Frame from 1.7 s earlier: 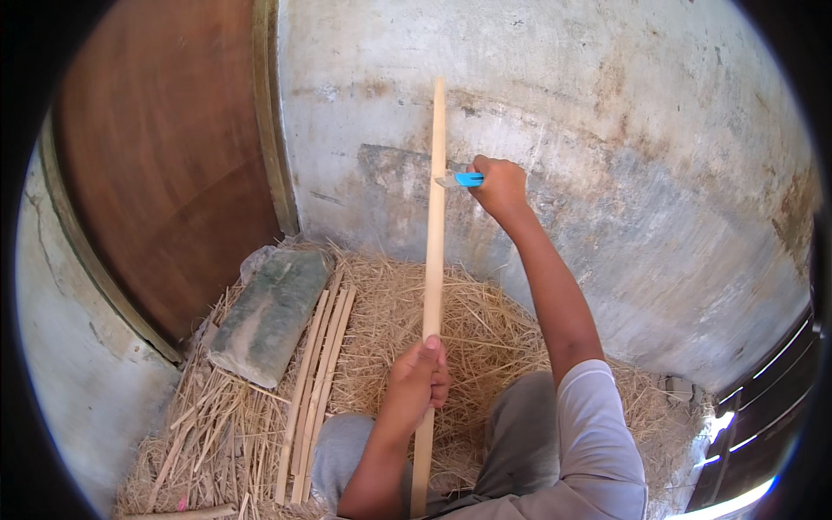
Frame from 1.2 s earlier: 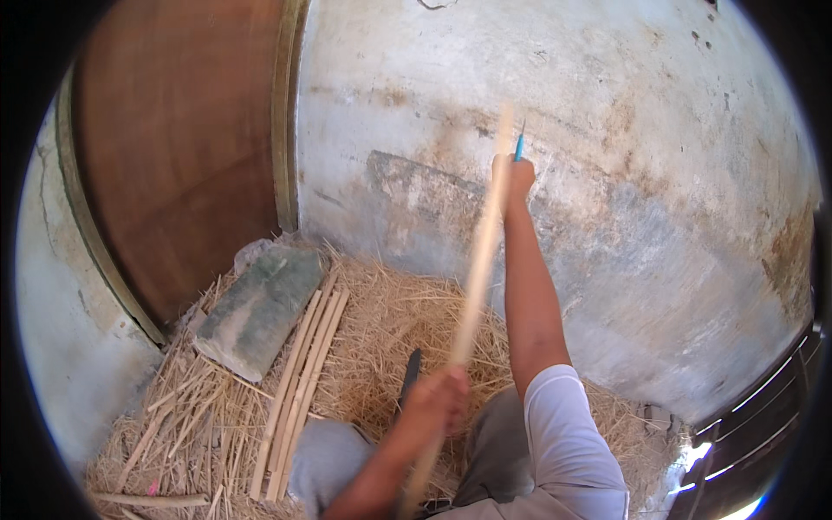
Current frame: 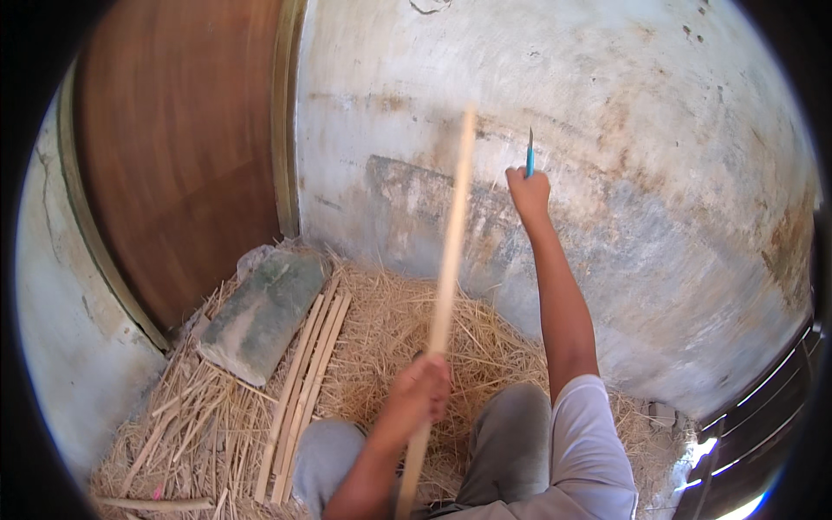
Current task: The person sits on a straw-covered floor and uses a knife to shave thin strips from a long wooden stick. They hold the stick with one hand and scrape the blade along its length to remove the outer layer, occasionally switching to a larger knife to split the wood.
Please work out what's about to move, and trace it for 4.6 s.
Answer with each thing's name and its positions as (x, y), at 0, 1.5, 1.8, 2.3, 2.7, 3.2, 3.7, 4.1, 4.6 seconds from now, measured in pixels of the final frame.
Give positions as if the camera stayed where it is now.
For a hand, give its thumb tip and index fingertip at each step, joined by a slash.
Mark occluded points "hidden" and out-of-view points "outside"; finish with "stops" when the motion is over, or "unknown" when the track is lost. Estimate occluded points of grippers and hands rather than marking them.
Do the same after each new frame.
long pale bamboo stick: (443, 309) (467, 335) (471, 334) (457, 323) (462, 320) (470, 316) stops
blue utility knife: (529, 170) (475, 302) (480, 264) (465, 280) (481, 228) (497, 203) (497, 220) (507, 181) (514, 200)
left hand: (450, 367)/(453, 381) (464, 365)/(472, 386) (462, 367)/(471, 390) (451, 362)/(464, 385) unknown
right hand: (514, 173)/(519, 186) (468, 284)/(475, 284) (469, 265)/(479, 267) (455, 270)/(464, 267) (469, 223)/(472, 224) (491, 194)/(493, 202) (493, 211)/(500, 215) (507, 184)/(511, 187) (509, 199)/(511, 199)

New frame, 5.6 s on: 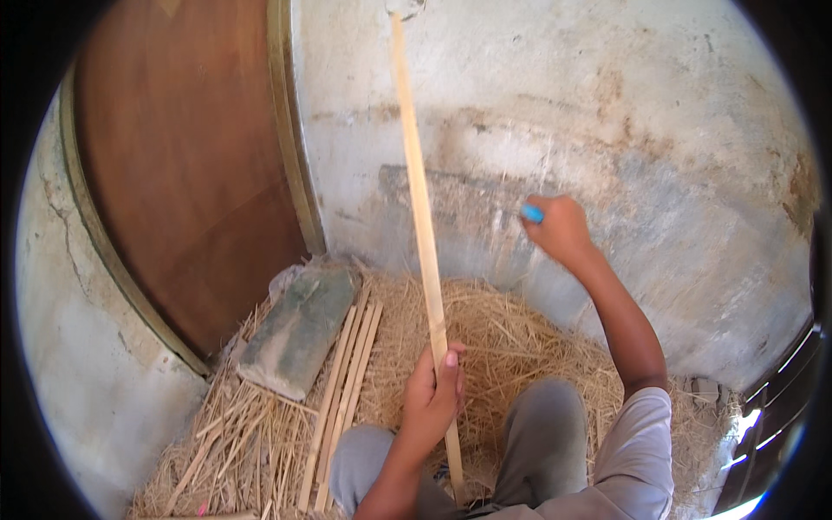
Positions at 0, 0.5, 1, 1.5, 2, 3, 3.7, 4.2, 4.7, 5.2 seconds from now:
long pale bamboo stick: (430, 279) (473, 314) (519, 358) (534, 370) (499, 343) (490, 380) (477, 380) (465, 364) (485, 366) (491, 363)
blue utility knife: (538, 216) (496, 318) (560, 200) (583, 205) (570, 283) (521, 336) (500, 329) (490, 336) (514, 249) (526, 247)
left hand: (454, 356)/(464, 355) (485, 373)/(479, 378) (520, 390)/(514, 393) (523, 393)/(518, 397) (496, 388)/(488, 390) (477, 449)/(477, 442) (490, 395)/(477, 407) (471, 388)/(463, 393) (480, 393)/(474, 397) (487, 400)/(481, 404)
right hand: (527, 215)/(532, 217) (499, 300)/(507, 304) (565, 210)/(568, 216) (585, 218)/(587, 220) (547, 282)/(558, 289) (502, 315)/(504, 324) (491, 341)/(493, 337) (479, 321)/(490, 332) (505, 255)/(512, 264) (521, 255)/(529, 257)

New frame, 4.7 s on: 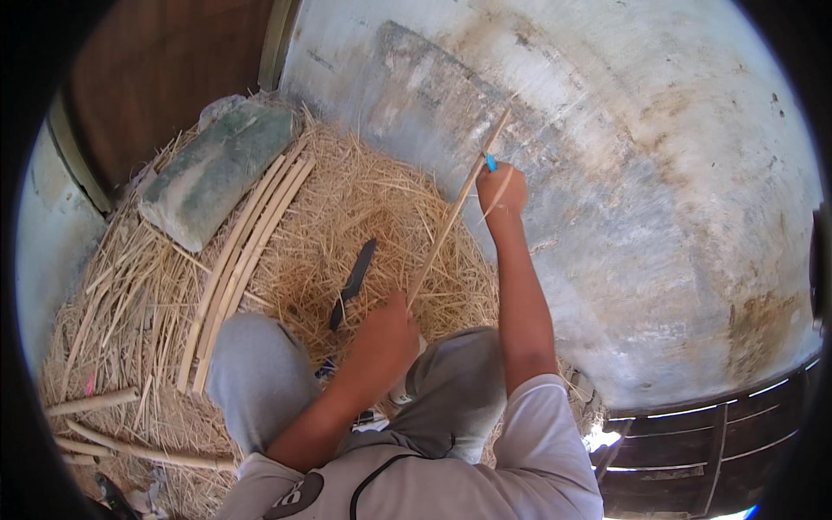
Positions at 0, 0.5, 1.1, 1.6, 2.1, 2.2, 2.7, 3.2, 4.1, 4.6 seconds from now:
long pale bamboo stick: (420, 281) (428, 280) (428, 277) (425, 274) (425, 276) (421, 275) (416, 272) (420, 276) (422, 276) (479, 297)
blue utility knife: (493, 168) (507, 173) (504, 181) (514, 155) (501, 182) (478, 220) (504, 147) (475, 229) (503, 167) (568, 120)
left hand: (405, 310)/(395, 311) (411, 321)/(401, 322) (415, 320)/(404, 322) (410, 321)/(398, 322) (408, 322)/(398, 320) (406, 318)/(395, 320) (408, 321)/(399, 319) (404, 322)/(393, 320) (404, 328)/(390, 328) (425, 353)/(412, 351)
right hand: (481, 168)/(482, 181) (498, 177)/(503, 184) (503, 179)/(506, 182) (516, 157)/(519, 160) (499, 177)/(505, 186) (474, 202)/(484, 213) (516, 148)/(519, 156) (470, 207)/(485, 230) (502, 170)/(506, 178) (567, 124)/(569, 134)

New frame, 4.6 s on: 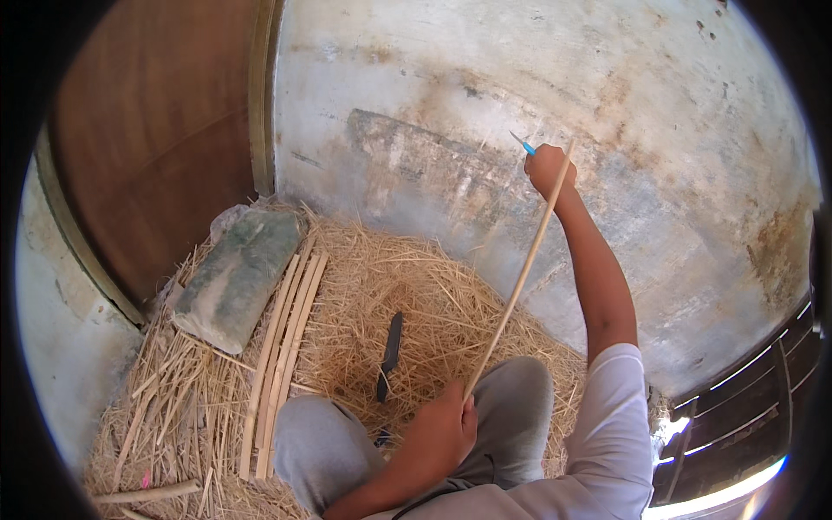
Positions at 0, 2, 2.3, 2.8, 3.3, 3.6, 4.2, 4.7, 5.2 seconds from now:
long pale bamboo stick: (498, 335) (464, 345) (457, 341) (463, 339) (447, 330) (446, 328) (456, 338) (427, 333) (403, 401)
blue utility knife: (533, 152) (518, 245) (509, 243) (570, 188) (487, 297) (467, 323) (508, 231) (467, 242) (505, 255)
left hand: (463, 395)/(452, 396) (459, 388)/(448, 393) (453, 388)/(443, 389) (461, 392)/(451, 398) (448, 375)/(438, 382) (441, 373)/(432, 381) (450, 384)/(440, 390) (434, 374)/(422, 380) (401, 461)/(384, 472)
right hand: (534, 157)/(539, 164) (521, 250)/(523, 257) (517, 241)/(520, 249) (562, 195)/(564, 203) (480, 288)/(490, 297) (470, 299)/(478, 305) (509, 239)/(512, 250) (466, 238)/(466, 247) (497, 256)/(497, 264)

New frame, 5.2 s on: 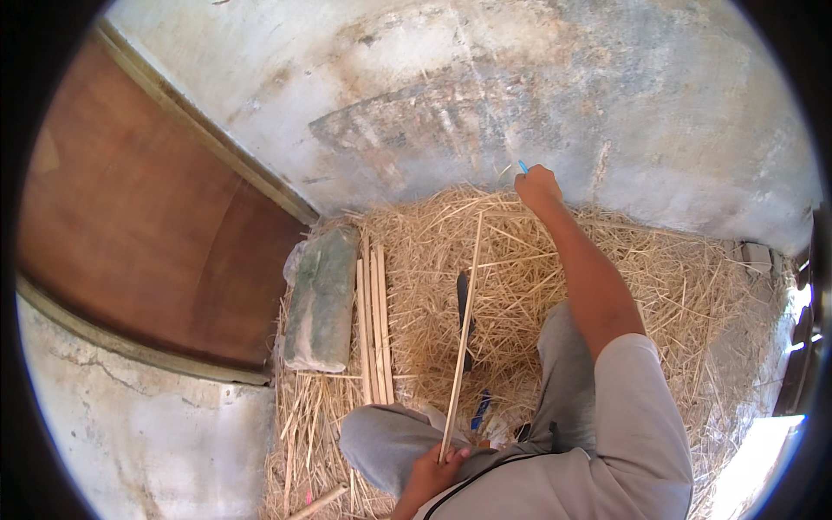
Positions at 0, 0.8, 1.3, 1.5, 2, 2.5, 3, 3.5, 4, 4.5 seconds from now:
long pale bamboo stick: (456, 383) (432, 322) (437, 343) (434, 381) (418, 314) (421, 299) (424, 323) (404, 327) (435, 324) (411, 326)
blue utility knife: (526, 170) (445, 229) (457, 204) (535, 162) (444, 239) (451, 226) (427, 271) (406, 313) (440, 217) (415, 305)
left hand: (459, 445)/(449, 456) (445, 370)/(453, 387) (459, 388)/(460, 407) (452, 416)/(454, 430) (438, 330)/(432, 342) (439, 319)/(444, 340) (440, 337)/(432, 345) (414, 346)/(408, 346) (442, 359)/(437, 356) (420, 350)/(415, 352)
right hand: (517, 177)/(524, 185) (446, 231)/(446, 229) (473, 192)/(474, 192) (523, 164)/(529, 172) (408, 212)/(416, 231) (436, 217)/(453, 221) (448, 268)/(450, 266) (427, 294)/(428, 289) (462, 216)/(464, 217) (437, 296)/(439, 294)

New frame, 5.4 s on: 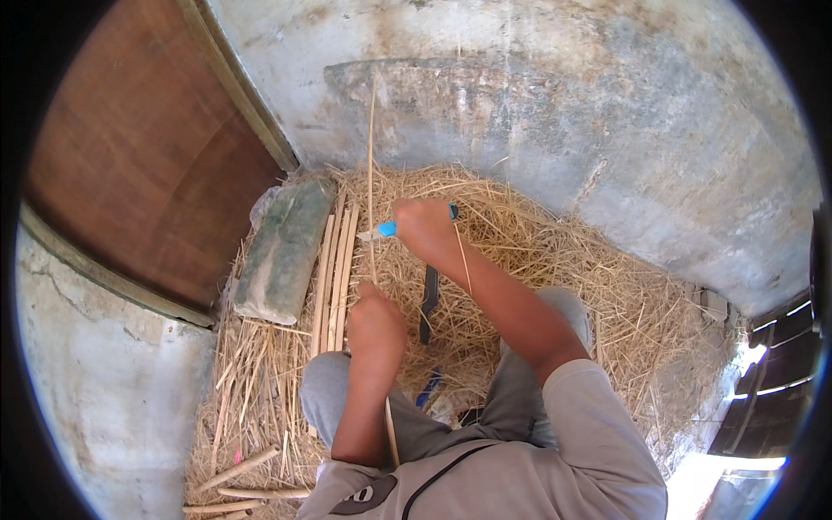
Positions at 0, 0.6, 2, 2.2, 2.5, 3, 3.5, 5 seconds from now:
long pale bamboo stick: (373, 270) (373, 284) (360, 288) (363, 281) (348, 288) (367, 291) (366, 292) (362, 303)
blue utility knife: (400, 226) (401, 246) (495, 263) stops
large black knife: (429, 299) (429, 299) (429, 299) (434, 291) (434, 290) (372, 222) (374, 273) (378, 235)
left hand: (384, 299)/(375, 297) (386, 303)/(374, 309) (367, 285)/(368, 304) (370, 285)/(376, 305) (358, 293)/(364, 309) (373, 290)/(381, 303) (376, 306)/(377, 322) (373, 332)/(368, 348)
right hand: (403, 221)/(407, 222) (398, 249)/(401, 248) (437, 270)/(448, 263) (420, 311)/(438, 307) (429, 294)/(438, 302) (412, 238)/(411, 223) (413, 269)/(414, 265) (391, 256)/(414, 251)

